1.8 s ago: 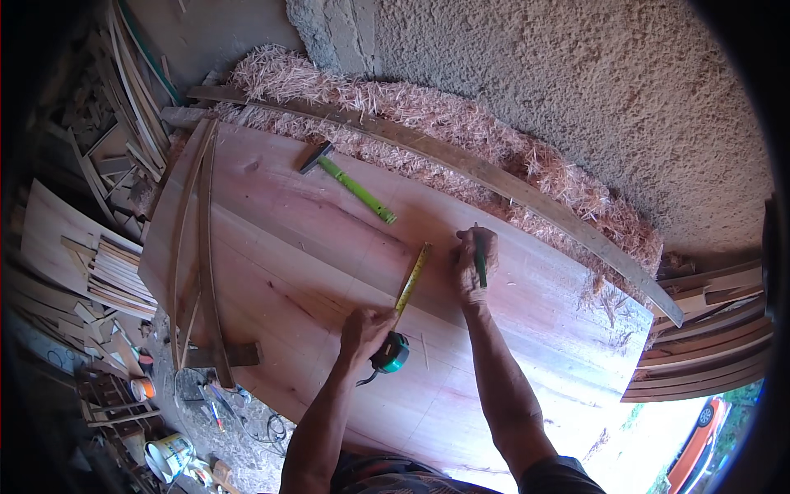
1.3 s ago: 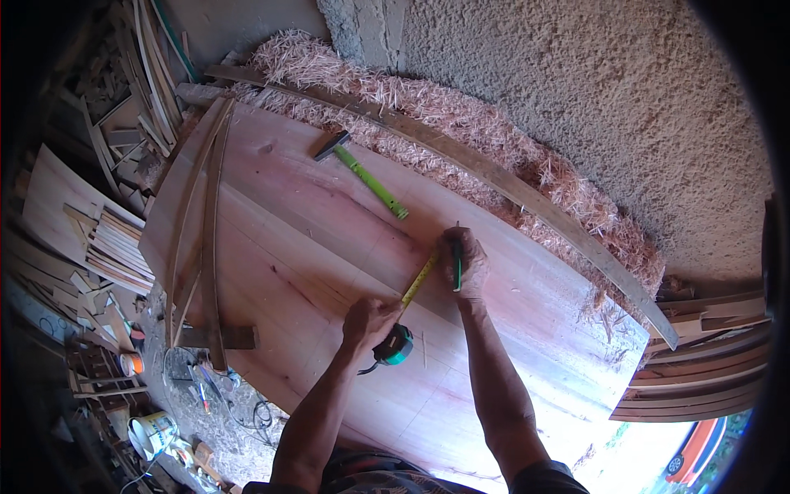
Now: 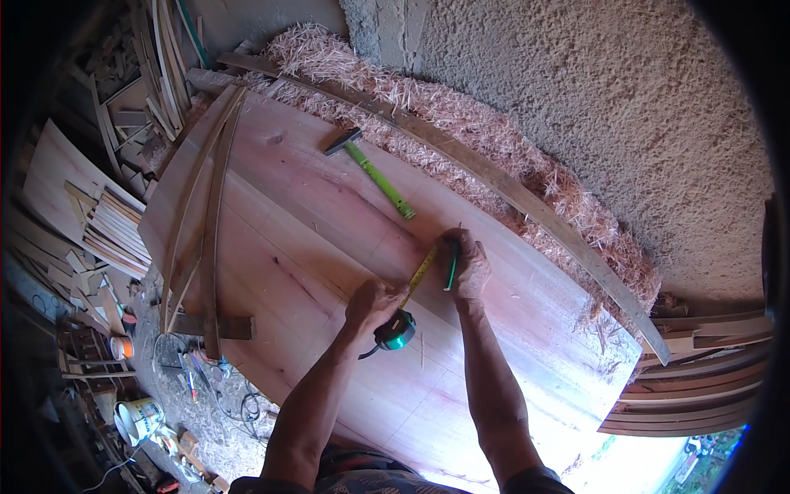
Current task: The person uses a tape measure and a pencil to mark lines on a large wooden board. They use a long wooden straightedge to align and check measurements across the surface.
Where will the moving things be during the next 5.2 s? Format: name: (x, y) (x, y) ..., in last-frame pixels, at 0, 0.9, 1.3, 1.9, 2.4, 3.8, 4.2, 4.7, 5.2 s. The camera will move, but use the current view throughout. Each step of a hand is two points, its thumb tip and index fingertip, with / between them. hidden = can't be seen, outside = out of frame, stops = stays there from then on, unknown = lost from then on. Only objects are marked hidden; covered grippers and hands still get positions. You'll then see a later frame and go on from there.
green tape measure: (395, 331) (393, 325) (394, 324) (392, 325) (387, 324) (393, 418) (388, 422) (418, 449) (434, 458)
green pencil: (452, 264) (452, 263) (501, 257) (478, 246) (472, 243) (483, 420) (473, 417) (481, 464) (604, 430)
left hand: (408, 288)/(390, 305) (405, 285)/(395, 304) (406, 290)/(385, 290) (406, 290)/(391, 296) (404, 288)/(391, 302) (414, 390)/(408, 401) (395, 396)/(396, 400) (419, 427)/(421, 429) (445, 434)/(442, 439)
right hand: (442, 243)/(448, 238) (443, 242)/(449, 236) (472, 234)/(462, 233) (455, 245)/(453, 240) (452, 244)/(450, 239) (479, 409)/(492, 394) (466, 410)/(474, 394) (485, 468)/(490, 449) (602, 435)/(602, 425)

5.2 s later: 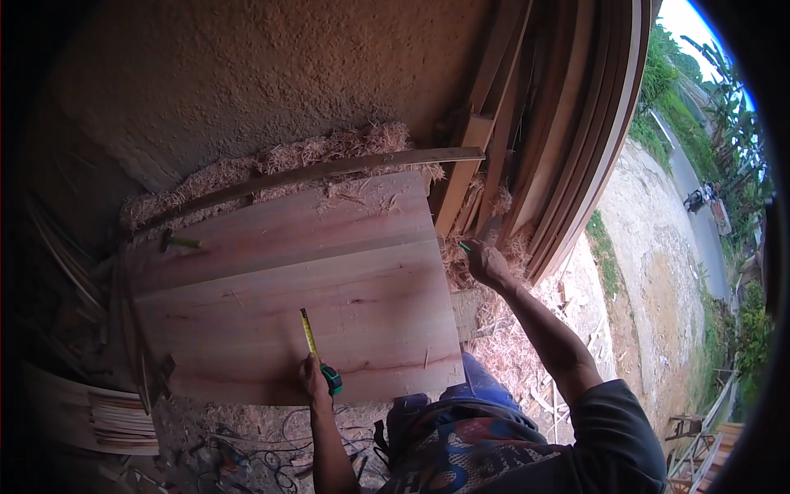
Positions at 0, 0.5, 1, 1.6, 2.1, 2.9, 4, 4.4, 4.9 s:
green tape measure: (331, 380) (412, 326) (420, 313) stops
green pencil: (467, 248) (401, 237) (393, 226) (394, 213) (397, 210) (395, 217) (415, 216) stops
left hand: (314, 353)/(321, 360) (394, 301)/(397, 313) (395, 293)/(396, 302) (398, 289)/(395, 301) (399, 286)/(395, 300) (394, 290)/(397, 302) stops
right hand: (465, 252)/(462, 247) (391, 256)/(395, 262) (388, 241)/(395, 248) (389, 228)/(396, 235) (390, 224)/(398, 232) (390, 232)/(398, 238) (408, 224)/(404, 223) stops

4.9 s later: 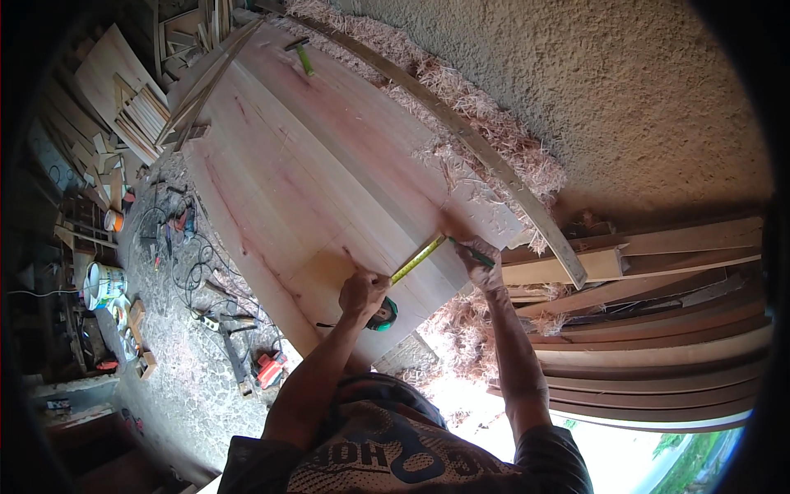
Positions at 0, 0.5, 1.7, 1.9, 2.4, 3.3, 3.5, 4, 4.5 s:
green tape measure: (383, 314) (386, 315) (384, 317) (386, 316) (384, 316) (415, 294) (419, 290) (428, 284) (430, 283)
green pencil: (473, 253) (470, 231) (440, 225) (442, 225) (445, 226) (487, 235) stops
left hand: (387, 279)/(379, 289) (388, 279)/(380, 287) (386, 280)/(378, 289) (387, 280)/(380, 289) (387, 279)/(383, 286) (418, 257)/(413, 266) (422, 251)/(419, 260) (432, 244)/(426, 254) (434, 243)/(428, 254)
right hand: (458, 248)/(459, 247) (440, 234)/(439, 231) (427, 243)/(434, 244) (430, 243)/(434, 245) (429, 247)/(428, 246) (475, 222)/(478, 207) (481, 221)/(484, 205) (493, 217)/(493, 204) (492, 216)/(494, 203)

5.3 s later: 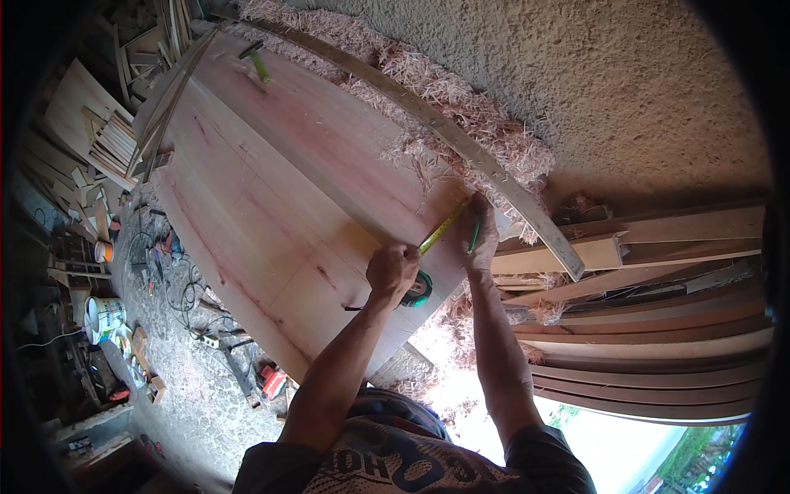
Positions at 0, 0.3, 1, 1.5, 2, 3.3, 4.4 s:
green tape measure: (416, 289) (411, 289) (412, 290) (413, 290) (413, 290) (412, 289) (314, 337)
green pencil: (474, 230) (495, 219) (457, 184) (456, 188) (458, 188) (459, 189) hidden
long wooden straightedge: (399, 94) (399, 94) (399, 94) (399, 94) (399, 94) (399, 94) (364, 66)
left hand: (413, 248)/(409, 259) (407, 249)/(402, 262) (407, 250)/(405, 263) (407, 248)/(405, 264) (411, 250)/(406, 264) (407, 248)/(403, 263) (314, 301)/(305, 303)
right hand: (471, 214)/(477, 195) (483, 203)/(483, 190) (443, 211)/(446, 211) (445, 216)/(446, 211) (444, 215)/(444, 212) (444, 217)/(443, 213) (532, 203)/(537, 174)

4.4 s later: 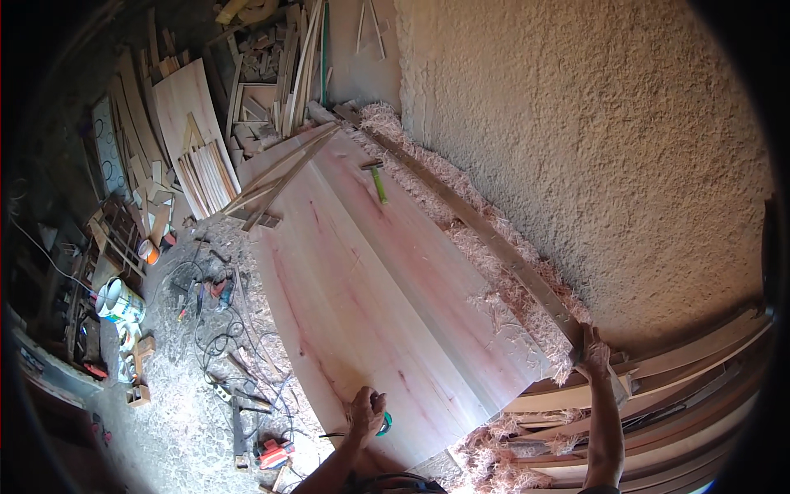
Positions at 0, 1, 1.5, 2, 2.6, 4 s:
green pencil: hidden hidden (501, 409) (503, 490) outside hidden
long wooden straightedge: (475, 222) (434, 281) (465, 289) (431, 337) (427, 360) (433, 385)
left hand: (385, 396)/(375, 396) (470, 358)/(463, 351) (508, 455)/(505, 447) (380, 320)/(370, 311) (403, 297)/(367, 277) (395, 290)/(362, 272)
right hand: (574, 352)/(582, 330) outside/(521, 489) (476, 403)/(501, 385) (483, 481)/(503, 464) (499, 488)/(514, 470) (487, 425)/(488, 424)

